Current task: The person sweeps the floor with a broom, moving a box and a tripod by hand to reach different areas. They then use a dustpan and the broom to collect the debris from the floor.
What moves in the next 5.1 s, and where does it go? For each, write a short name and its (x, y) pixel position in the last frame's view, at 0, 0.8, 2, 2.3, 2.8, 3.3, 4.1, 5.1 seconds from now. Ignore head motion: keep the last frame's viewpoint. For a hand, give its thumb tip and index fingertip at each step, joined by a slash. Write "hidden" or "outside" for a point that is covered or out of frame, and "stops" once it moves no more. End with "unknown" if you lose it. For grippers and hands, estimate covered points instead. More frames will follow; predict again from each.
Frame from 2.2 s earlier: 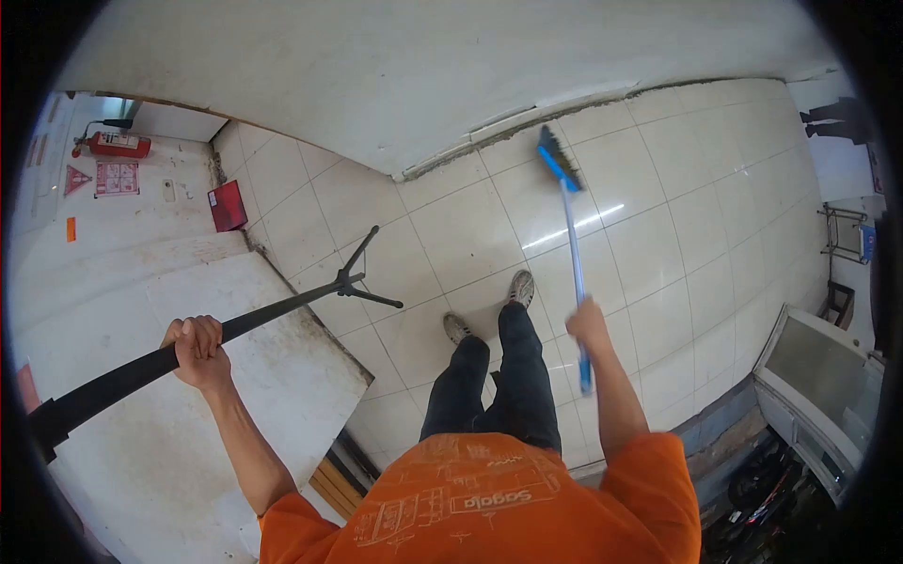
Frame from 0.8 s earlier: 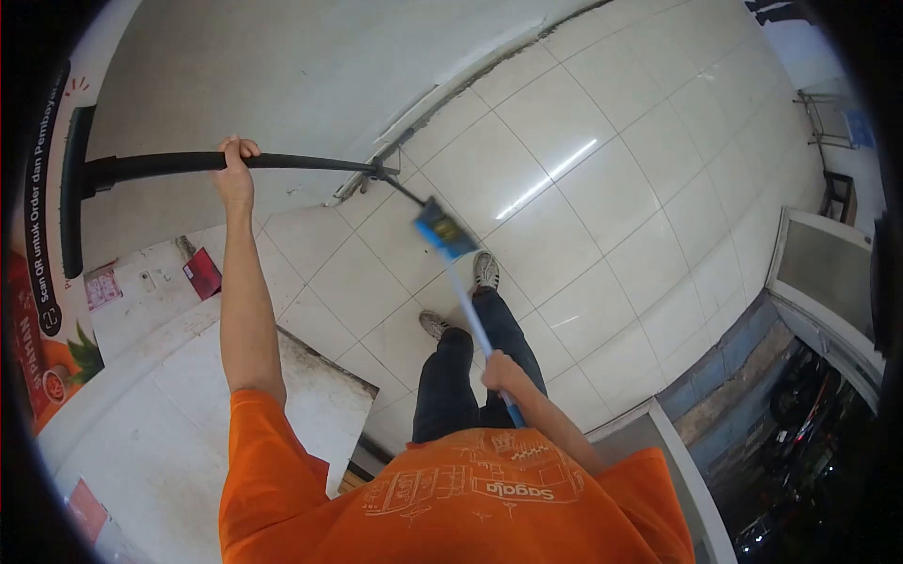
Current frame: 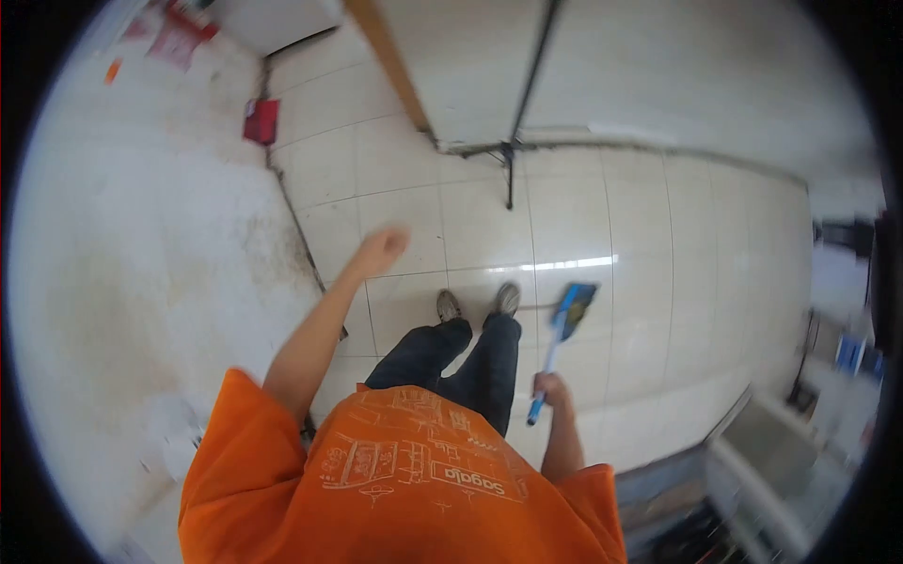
blue broom: (556, 338) (342, 190) (333, 241) (319, 295) (289, 148) (274, 102) (249, 117) (239, 93)
left hand: (404, 243)/(403, 239) (400, 425)/(402, 423) (452, 354)/(458, 350) (358, 379)/(360, 373) (332, 323)/(341, 320) (269, 215)/(275, 215) (265, 214)/(271, 213) (232, 155)/(238, 156)
right hand: (537, 386)/(538, 389) (383, 242)/(393, 236) (381, 240)/(384, 239) (346, 279)/(347, 275) (318, 155)/(324, 147) (292, 86)/(293, 86) (268, 116)/(271, 114) (259, 80)/(261, 73)

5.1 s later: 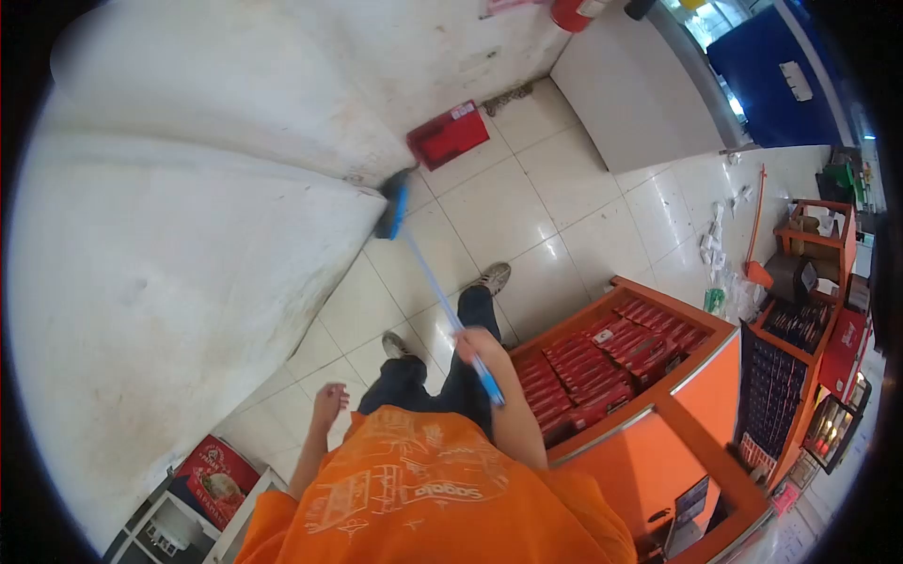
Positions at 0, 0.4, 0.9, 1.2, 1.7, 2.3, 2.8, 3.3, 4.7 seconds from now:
blue broom: (433, 282) (613, 255) (593, 147) (639, 208) (588, 188) (720, 250) (737, 245) (758, 238) (711, 190)
left hand: (343, 384)/(347, 383) (397, 348)/(402, 346) (403, 245)/(405, 247) (414, 215)/(414, 219) (494, 210)/(492, 215) (604, 193)/(598, 197) (656, 137)/(651, 139) (719, 171)/(713, 174) (742, 230)/(743, 228)
right hand: (456, 335)/(466, 342) (602, 299)/(601, 306) (596, 184)/(600, 190) (632, 243)/(635, 246) (599, 244)/(600, 252) (705, 280)/(699, 284) (721, 258)/(716, 267) (754, 262)/(754, 265) (711, 215)/(709, 221)

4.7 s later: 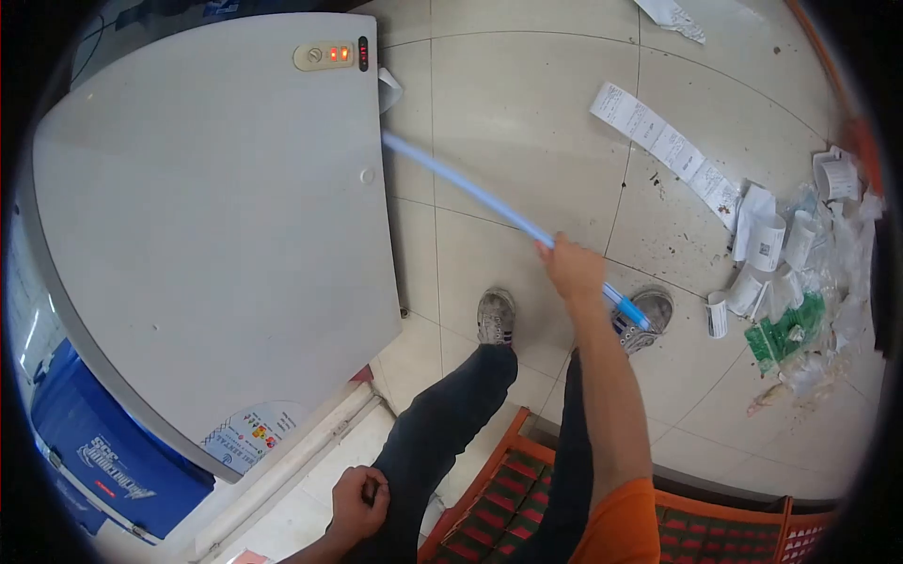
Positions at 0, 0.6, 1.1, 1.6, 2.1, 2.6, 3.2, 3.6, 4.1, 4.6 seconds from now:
blue broom: (473, 190) (611, 327) (718, 269) hidden hidden outside hidden hidden hidden hidden
curled paper receipt: (389, 89) (389, 89) outside hidden hidden hidden hidden hidden hidden hidden
left hand: (382, 488)/(380, 484) (374, 508)/(369, 501) (355, 526)/(350, 520) (139, 370)/(149, 355) outside outside unknown
right hand: (541, 247)/(563, 255) (716, 536)/(725, 541) (759, 532)/(762, 540) unknown

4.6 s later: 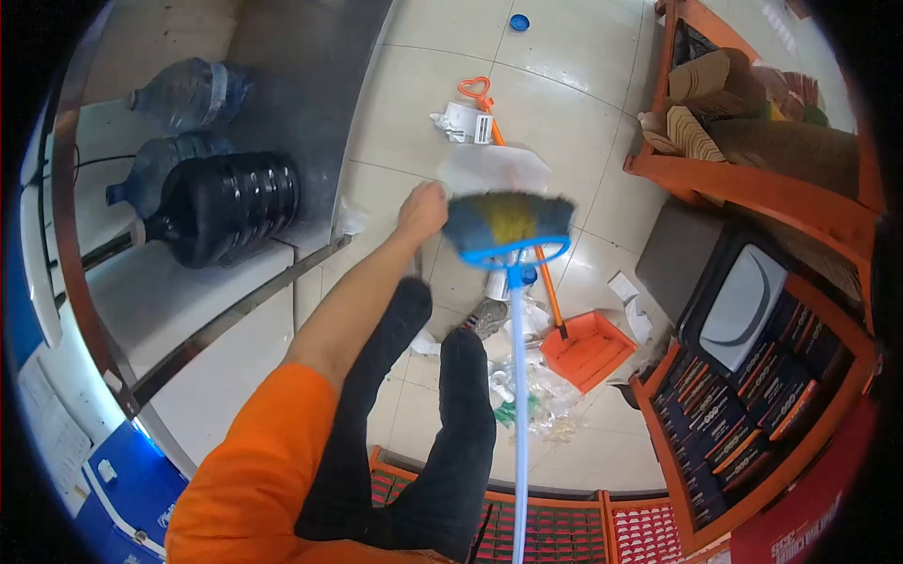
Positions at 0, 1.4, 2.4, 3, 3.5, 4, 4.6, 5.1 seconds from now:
blue broom: (519, 367) (750, 103) hidden hidden hidden hidden hidden hidden
orange long-handled dustpan: (555, 307) (431, 168) hidden hidden hidden hidden hidden hidden
left hand: (438, 202)/(438, 193) (177, 47)/(183, 49) unknown
right hand: (533, 563)/outside outside unknown

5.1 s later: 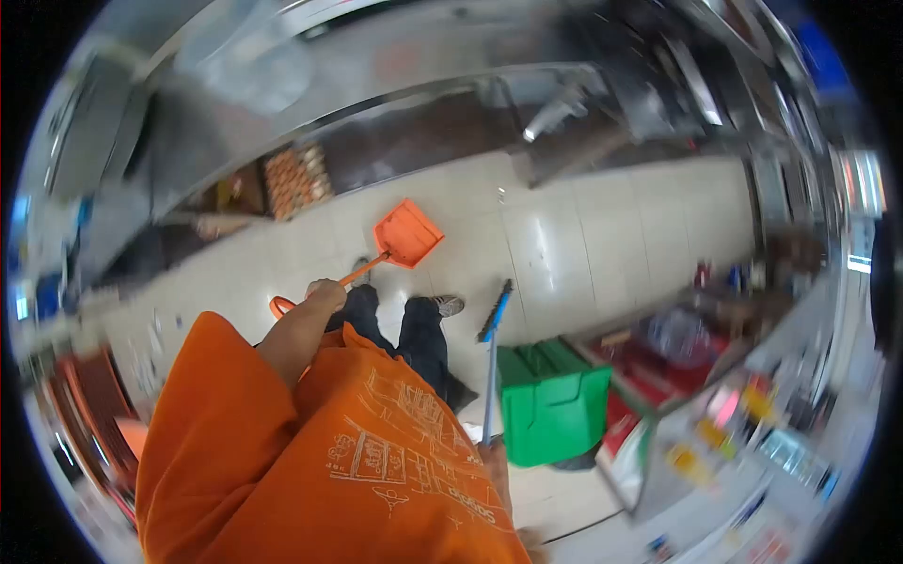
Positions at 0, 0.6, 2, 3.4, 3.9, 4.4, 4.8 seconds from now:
blue broom: (491, 374) (383, 314) (207, 284) (146, 347) (184, 339) (209, 342) (206, 400)
orange long-handled dustpan: (374, 264) (357, 388) (368, 395) (377, 397) stops
left hand: (332, 300)/(331, 297) (325, 445)/(322, 439) (263, 444)/(268, 447) (196, 408)/(201, 406) (175, 388)/(186, 389) (218, 368)/(224, 366) (218, 429)/(223, 430)
right hand: (484, 440)/(478, 446) (404, 340)/(409, 340) (223, 288)/(227, 284) (145, 338)/(148, 335) (195, 349)/(201, 348) (231, 339)/(235, 341) (222, 406)/(226, 408)

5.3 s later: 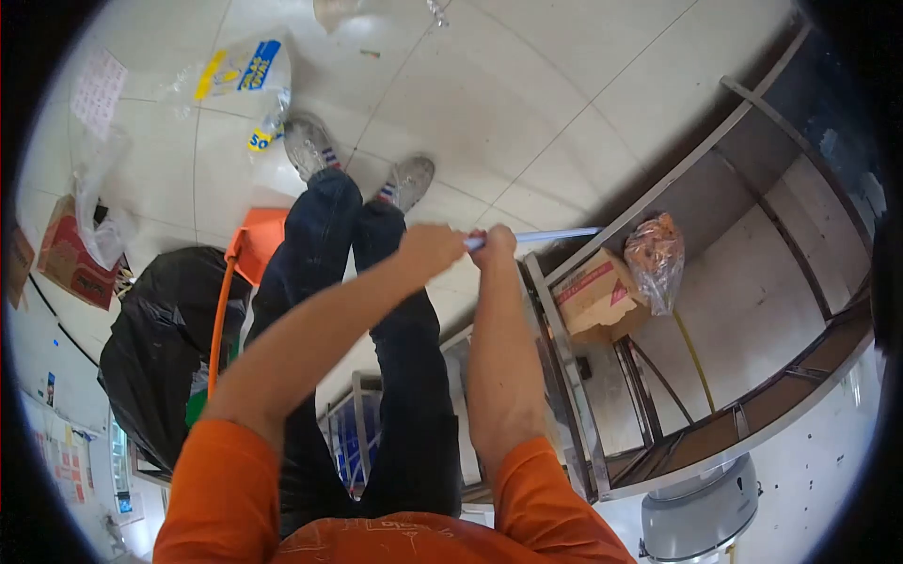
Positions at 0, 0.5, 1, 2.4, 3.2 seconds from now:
blue broom: (543, 235) (513, 189) (372, 166) outside (792, 332)
left hand: (464, 250)/(453, 247) (372, 151)/(341, 138) (181, 343)/(165, 351) outside outside
right hand: (494, 226)/(488, 225) (413, 151)/(401, 148) (473, 320)/(471, 317) (488, 539)/(483, 530) (781, 343)/(779, 352)

